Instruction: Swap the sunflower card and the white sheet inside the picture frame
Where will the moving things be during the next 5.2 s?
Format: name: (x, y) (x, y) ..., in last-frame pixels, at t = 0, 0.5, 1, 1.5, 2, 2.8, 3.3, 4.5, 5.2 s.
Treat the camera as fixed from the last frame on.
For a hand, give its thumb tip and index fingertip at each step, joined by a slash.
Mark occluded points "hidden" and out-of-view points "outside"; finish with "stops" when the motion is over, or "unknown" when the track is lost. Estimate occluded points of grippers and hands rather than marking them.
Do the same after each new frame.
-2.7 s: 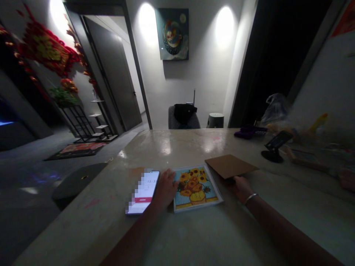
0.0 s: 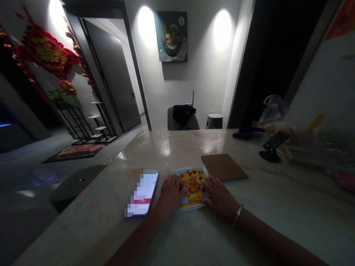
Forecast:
sunflower card with white back: (192, 187) (193, 183) (192, 180) (193, 172) (207, 166) (193, 181) stops
left hand: (185, 188)/(180, 176) (189, 187)/(185, 172) (184, 179)/(175, 163) (182, 173)/(177, 164) (188, 178)/(186, 172) (175, 177)/(172, 167) (175, 181)/(177, 173) (176, 184)/(177, 175) (178, 186)/(179, 178)
right hand: (204, 200)/(201, 183) (199, 201)/(196, 183) (200, 199)/(197, 180) (207, 187)/(201, 175) (218, 174)/(210, 172) (210, 181)/(209, 173) (210, 185)/(207, 180) (212, 182)/(208, 176) (211, 185)/(207, 184)

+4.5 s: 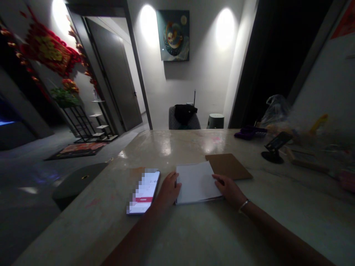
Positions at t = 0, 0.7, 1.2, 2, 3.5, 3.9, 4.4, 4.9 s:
brown frame backing board with stand: (228, 166) (228, 166) (228, 166) (225, 167) (206, 177) (204, 178) (201, 180) (201, 181)
sunflower card with white back: (197, 183) (201, 182) (201, 183) (190, 187) (190, 187) (190, 187) hidden hidden
left hand: (180, 184)/(181, 175) (182, 185)/(183, 178) (185, 190)/(182, 181) (181, 187)/(178, 178) (183, 187)/(181, 179) (179, 184)/(180, 185) (179, 185)/(183, 184) (179, 185)/(183, 182)
right hand: (216, 182)/(211, 176) (215, 185)/(211, 184) (214, 187)/(211, 179) (239, 167)/(243, 162) (216, 183)/(212, 177) (222, 175)/(221, 169) (219, 177)/(216, 170) (218, 177)/(215, 171)

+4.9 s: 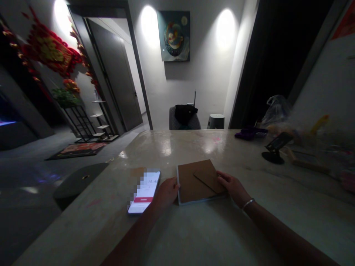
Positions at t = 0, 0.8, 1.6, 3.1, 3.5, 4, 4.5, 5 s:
left hand: (179, 185)/(183, 182) (182, 189)/(183, 179) (183, 189)/(180, 178) (190, 198)/(179, 179) (190, 200)/(180, 179) (191, 199)/(181, 178) (187, 194)/(180, 177) (179, 186)/(180, 179)
right hand: (217, 177)/(215, 171) (214, 191)/(214, 174) (214, 193)/(212, 177) (219, 188)/(213, 174) (221, 187)/(213, 175) (220, 193)/(213, 175) (224, 192)/(213, 176) (218, 177)/(213, 175)

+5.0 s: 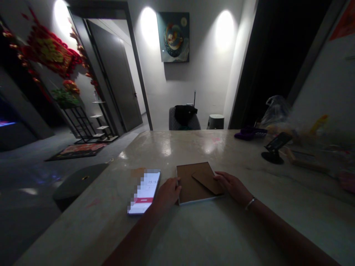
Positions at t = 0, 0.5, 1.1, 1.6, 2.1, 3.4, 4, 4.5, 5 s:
sunflower card with white back: hidden hidden hidden hidden hidden (204, 179) (200, 185) (200, 189) (201, 190)
white picture frame: (197, 183) (197, 183) (198, 183) (199, 183) (199, 185) (205, 180) (201, 186) (200, 190) (202, 190)
left hand: (179, 186)/(180, 179) (177, 185)/(180, 180) (177, 183)/(179, 163) (179, 181)/(182, 173) (181, 180)/(182, 181) (187, 182)/(184, 173) (181, 186)/(180, 175) (182, 187)/(182, 179) (183, 186)/(184, 180)
right hand: (218, 177)/(213, 175) (217, 180)/(213, 175) (221, 176)/(218, 160) (217, 182)/(211, 171) (212, 190)/(205, 178) (206, 193)/(200, 182) (214, 186)/(208, 181) (219, 180)/(215, 178) (219, 182)/(216, 176)

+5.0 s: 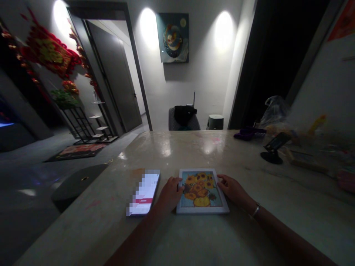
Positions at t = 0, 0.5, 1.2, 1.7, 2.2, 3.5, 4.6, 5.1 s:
brown frame backing board with stand: hidden hidden hidden hidden hidden (203, 167) (199, 181) (199, 185)
white picture frame: (201, 191) (201, 191) (201, 191) (201, 191) (201, 191) (210, 167) (199, 183) (199, 185)
left hand: (182, 187)/(183, 180) (181, 187)/(184, 181) (174, 171)/(181, 187) (175, 174)/(180, 192) (185, 177)/(184, 188) (183, 178)/(185, 181) (184, 181)/(185, 175) (184, 183)/(186, 181)
right hand: (218, 182)/(215, 177) (217, 184)/(216, 177) (225, 173)/(221, 188) (220, 175)/(220, 190) (207, 203)/(209, 202) (217, 181)/(216, 182) (212, 194)/(211, 210) (210, 192)/(207, 182)

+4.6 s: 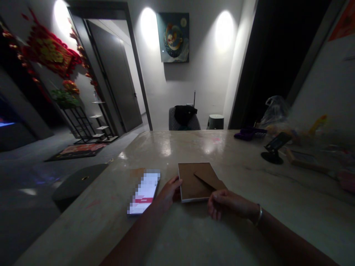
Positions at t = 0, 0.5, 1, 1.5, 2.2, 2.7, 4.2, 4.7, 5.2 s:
brown frame backing board with stand: (199, 181) (200, 184) (198, 195) (199, 196) (200, 190) (206, 182) (204, 180) (228, 170) (225, 168)
sunflower card with white back: hidden hidden hidden hidden hidden hidden (192, 192) (194, 181) (190, 180)
white picture frame: (199, 183) (200, 185) (198, 196) (199, 197) (200, 192) (205, 186) (199, 189) (194, 182) (190, 181)
left hand: (184, 180)/(186, 175) (184, 183)/(187, 181) (178, 172)/(180, 172) (178, 173)/(179, 173) (182, 175)/(183, 173) (190, 189)/(192, 180) (187, 189)/(185, 175) (178, 181)/(175, 172) (173, 182)/(172, 172)
right hand: (213, 194)/(212, 210) (211, 192)/(208, 182) (212, 203)/(203, 192) (210, 201)/(204, 192) (210, 196)/(205, 187) (213, 188)/(210, 179) (213, 186)/(210, 180) (229, 176)/(226, 175) (241, 174)/(243, 167)

